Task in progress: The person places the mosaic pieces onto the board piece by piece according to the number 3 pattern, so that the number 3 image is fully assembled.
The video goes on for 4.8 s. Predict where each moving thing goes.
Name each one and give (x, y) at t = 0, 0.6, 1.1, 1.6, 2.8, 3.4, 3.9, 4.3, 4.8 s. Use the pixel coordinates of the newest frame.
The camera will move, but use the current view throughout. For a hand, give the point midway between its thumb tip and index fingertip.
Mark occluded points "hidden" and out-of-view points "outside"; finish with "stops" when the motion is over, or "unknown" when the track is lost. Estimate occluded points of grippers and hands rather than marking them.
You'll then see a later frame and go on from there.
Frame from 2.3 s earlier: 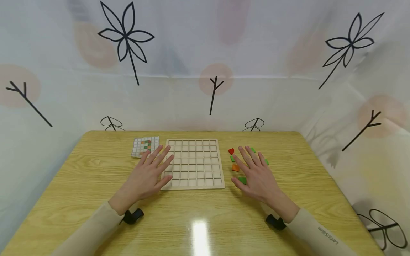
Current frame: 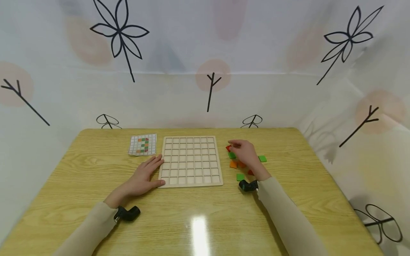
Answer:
red quarter-circle mosaic tile: (229, 148) (229, 148) (227, 148) (228, 148) (212, 146) (202, 145) (198, 145) stops
right hand: (235, 145) (234, 147) (232, 147) (232, 148) (216, 145) (206, 143) (202, 144) stops

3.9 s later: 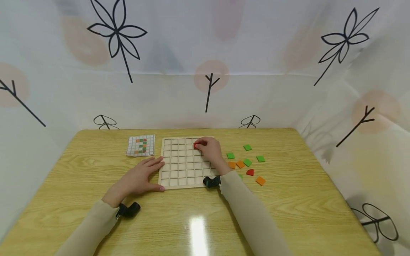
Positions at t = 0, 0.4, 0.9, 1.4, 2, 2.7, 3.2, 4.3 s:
right hand: (201, 144) (199, 145) (200, 147) (202, 144) (218, 142) (237, 152) stops

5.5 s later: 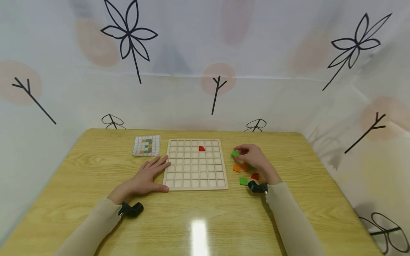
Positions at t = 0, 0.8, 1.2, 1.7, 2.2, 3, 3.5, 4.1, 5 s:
green square mosaic tile: (235, 154) (216, 150) (203, 148) (196, 148) stops
right hand: (241, 155) (222, 150) (209, 148) (202, 148) (201, 149) (201, 150) (201, 149) (213, 145) (241, 162)

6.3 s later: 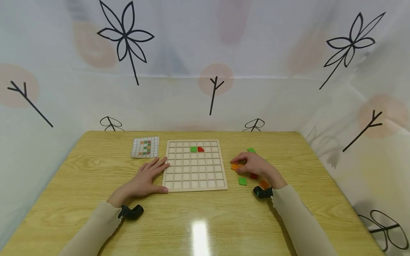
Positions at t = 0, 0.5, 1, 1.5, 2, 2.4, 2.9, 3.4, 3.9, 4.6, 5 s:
orange square mosaic tile: (235, 166) (235, 165) (236, 160) (229, 157) (216, 155) (207, 152) (194, 151) (189, 150) stops
right hand: (239, 168) (240, 166) (241, 162) (234, 158) (220, 156) (210, 153) (199, 151) (193, 150) stops

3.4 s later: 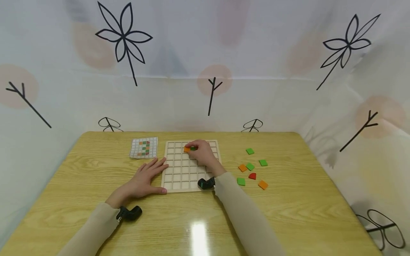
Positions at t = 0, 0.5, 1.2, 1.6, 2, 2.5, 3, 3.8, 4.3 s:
right hand: (191, 150) (191, 150) (191, 151) (191, 152) (191, 152) (195, 146) (214, 141) (255, 146) (256, 150)

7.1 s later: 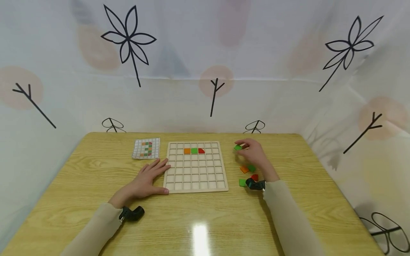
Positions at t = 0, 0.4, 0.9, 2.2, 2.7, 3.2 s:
green square mosaic tile: (238, 148) (222, 150) (208, 154) (204, 157) stops
right hand: (242, 148) (227, 150) (212, 155) (210, 158) stops

